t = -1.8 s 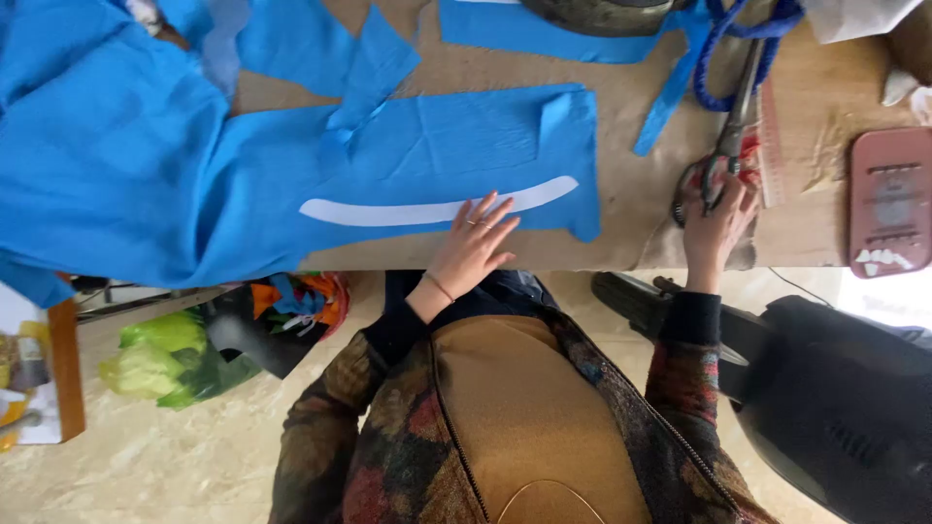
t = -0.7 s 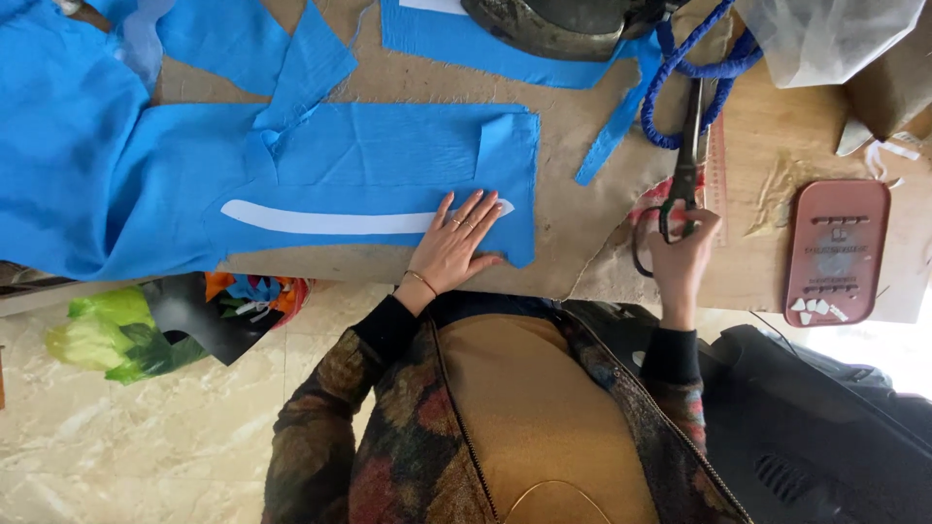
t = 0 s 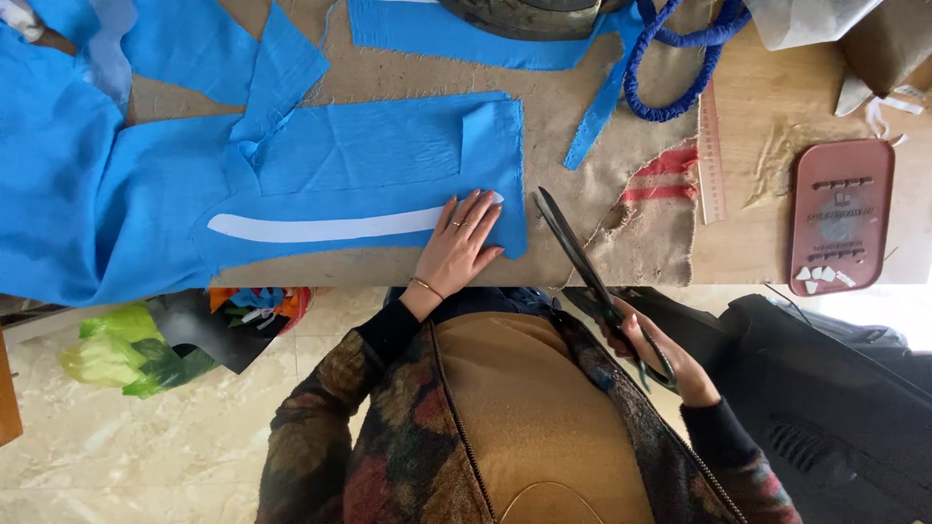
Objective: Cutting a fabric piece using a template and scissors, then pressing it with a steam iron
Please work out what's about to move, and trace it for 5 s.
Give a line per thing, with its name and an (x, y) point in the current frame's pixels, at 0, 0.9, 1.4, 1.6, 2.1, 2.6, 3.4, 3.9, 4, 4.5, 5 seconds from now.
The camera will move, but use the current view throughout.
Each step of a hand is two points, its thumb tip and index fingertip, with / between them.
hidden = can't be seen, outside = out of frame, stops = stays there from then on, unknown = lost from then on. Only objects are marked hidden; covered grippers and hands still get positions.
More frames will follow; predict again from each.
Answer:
large black tailor's scissors: (601, 294) (584, 286) (594, 263) (596, 251) (606, 216) (611, 185) (587, 156) (584, 153) (585, 151) (584, 154) (587, 158)
right hand: (629, 316)/(607, 298) (593, 292)/(568, 273) (605, 274)/(580, 258) (610, 260)/(584, 244) (618, 228)/(597, 219) (625, 193)/(594, 180) (619, 171)/(582, 153) (615, 168)/(583, 151) (618, 165)/(588, 147) (609, 179)/(578, 156) (605, 162)/(590, 168)

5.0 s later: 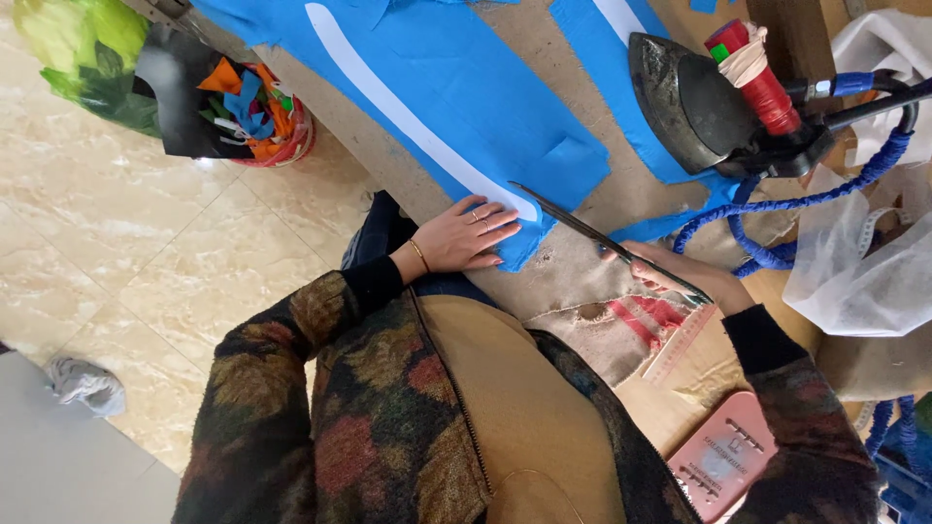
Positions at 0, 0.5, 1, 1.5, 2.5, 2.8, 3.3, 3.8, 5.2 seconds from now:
large black tailor's scissors: (615, 247) (618, 246) (592, 236) (574, 233) (543, 220) (533, 212) (512, 195) (495, 182) (443, 149)
left hand: (503, 258)/(522, 226) (505, 258)/(522, 226) (503, 258)/(521, 227) (502, 258)/(520, 229) (502, 258)/(520, 228) (501, 256)/(519, 227) (502, 256)/(519, 226) (500, 258)/(517, 229) (351, 72)/(338, 37)
right hand: (627, 260)/(606, 258) (619, 260)/(606, 254) (596, 256)/(593, 248) (566, 253)/(575, 256) (533, 228)/(554, 245) (528, 223)/(549, 242) (502, 204)/(525, 228) (484, 187)/(508, 214) (434, 164)/(457, 192)

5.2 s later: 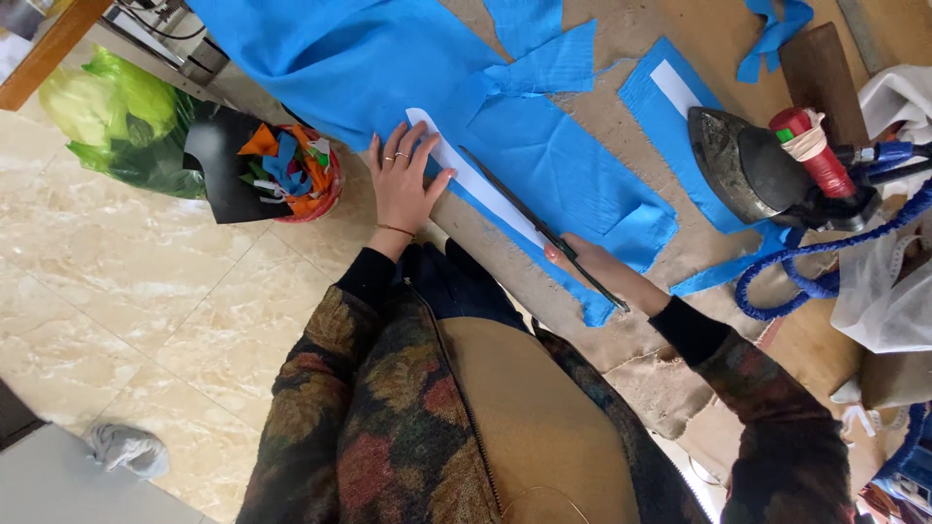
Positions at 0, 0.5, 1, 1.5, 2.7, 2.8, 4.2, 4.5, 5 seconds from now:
large black tailor's scissors: (545, 230) (530, 221) (514, 213) (506, 205) (532, 130) (532, 126) (508, 75) (541, 99) (680, 273)
left hand: (455, 168)/(440, 136) (455, 167)/(431, 132) (456, 168)/(427, 131) (455, 167)/(426, 130) (456, 169)/(426, 132) (456, 168)/(426, 133) (454, 170)/(425, 134) (455, 169)/(427, 133) (561, 278)/(554, 228)
right hand: (544, 248)/(554, 264) (525, 235)/(539, 253) (512, 224)/(526, 249) (507, 211)/(516, 238) (525, 147)/(561, 154) (526, 145)/(559, 149) (519, 104)/(527, 62) (557, 132)/(569, 92) (697, 304)/(669, 281)

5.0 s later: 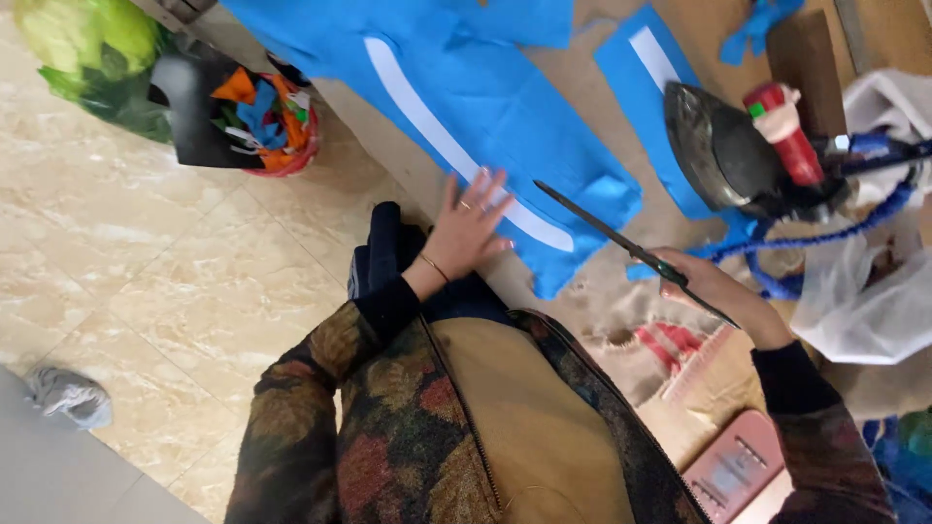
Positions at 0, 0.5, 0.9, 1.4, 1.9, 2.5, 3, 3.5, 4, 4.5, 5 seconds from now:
large black tailor's scissors: (641, 255) (684, 332) (694, 325) (672, 299) (655, 285) (625, 292) (597, 289) (577, 273) (554, 256) (542, 247) (522, 232)
left hand: (516, 245)/(516, 193) (555, 299)/(556, 276) (555, 274)/(555, 273) (554, 273)/(550, 276) (556, 276)/(554, 272) (555, 276)/(554, 273) (555, 281)/(552, 277) (554, 282)/(550, 280) (549, 287)/(541, 286) (541, 291)/(539, 288) (536, 305)/(536, 293)
right hand: (653, 288)/(629, 262) (704, 355)/(664, 329) (723, 350)/(677, 327) (688, 321)/(656, 293) (664, 306)/(641, 277) (636, 308)/(623, 282) (608, 300)/(601, 312) (588, 285)/(571, 291) (570, 269)/(552, 275) (556, 257)/(546, 274) (531, 241)/(522, 258)

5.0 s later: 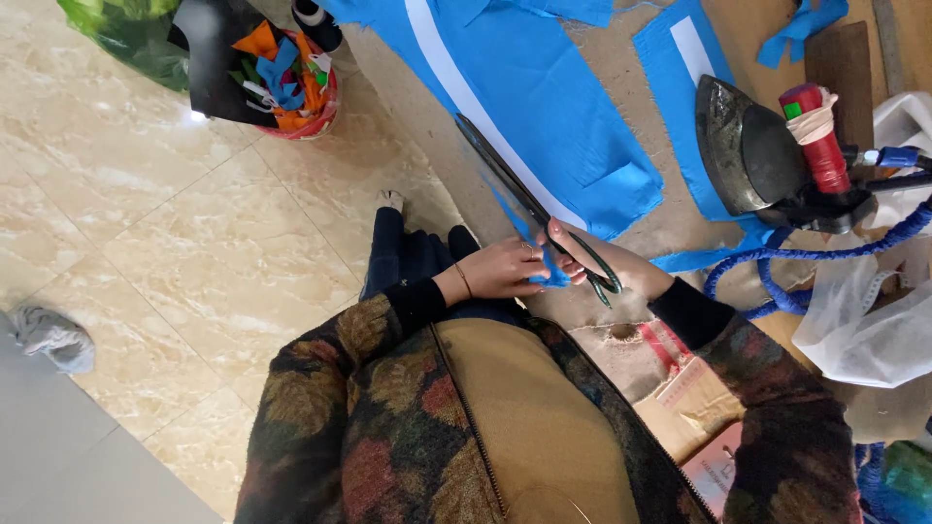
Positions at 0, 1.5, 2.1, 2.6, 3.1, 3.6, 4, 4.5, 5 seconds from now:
large black tailor's scissors: (539, 213) (458, 135) (431, 107) (406, 88) (401, 79) (509, 203) (651, 308) (681, 313) (693, 293)
curved blue fabric piece with white template strip: (478, 121) (478, 121) (478, 121) (478, 121) (478, 121) (478, 121) (473, 140) (461, 134) (460, 69)
left hand: (543, 288)/(545, 277) (394, 79)/(384, 43) (391, 65)/(381, 30) (385, 63)/(378, 23) (385, 64)/(378, 24) (441, 100)/(446, 83) (508, 191)/(529, 182) (504, 181)/(514, 179) (482, 94)/(493, 94)
right hand: (548, 221)/(535, 241) (470, 157)/(478, 189) (445, 131)/(442, 171) (421, 114)/(414, 161) (413, 101)/(405, 153) (494, 225)/(508, 215) (614, 323)/(646, 338) (645, 344)/(686, 331) (664, 303)/(695, 293)

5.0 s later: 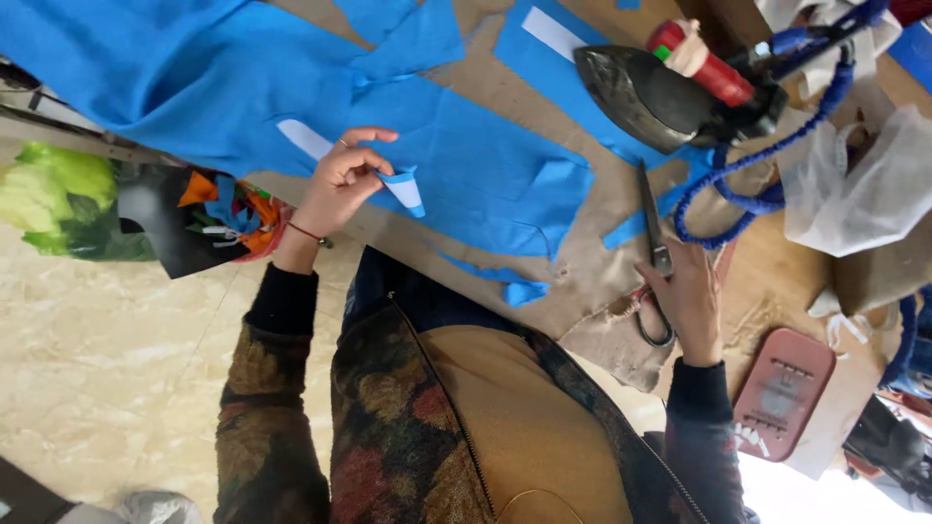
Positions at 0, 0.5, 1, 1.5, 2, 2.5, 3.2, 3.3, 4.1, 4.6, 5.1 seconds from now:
large black tailor's scissors: (658, 253) (633, 227) stops
curved blue fabric piece with white template strip: (357, 163) (357, 144) (349, 85) outside outside outside (542, 192) (504, 185) (453, 227) (449, 224) (442, 224)
left hand: (382, 180)/(391, 177) (337, 134)/(335, 145) (337, 75)/(346, 63) (418, 103)/(428, 109) (400, 98)/(413, 92) (388, 94)/(398, 79) (400, 174)/(414, 156) (411, 180)/(431, 138) (402, 217)/(405, 200) (384, 205)/(392, 178) (366, 195)/(371, 170)
right hand: (640, 269)/(665, 246) (376, 120)/(374, 106) (338, 79)/(340, 59) outside outside outside (579, 201)/(594, 194) (536, 189)/(550, 182) (505, 253)/(527, 241) (514, 260)/(524, 255) (508, 258)/(542, 256)

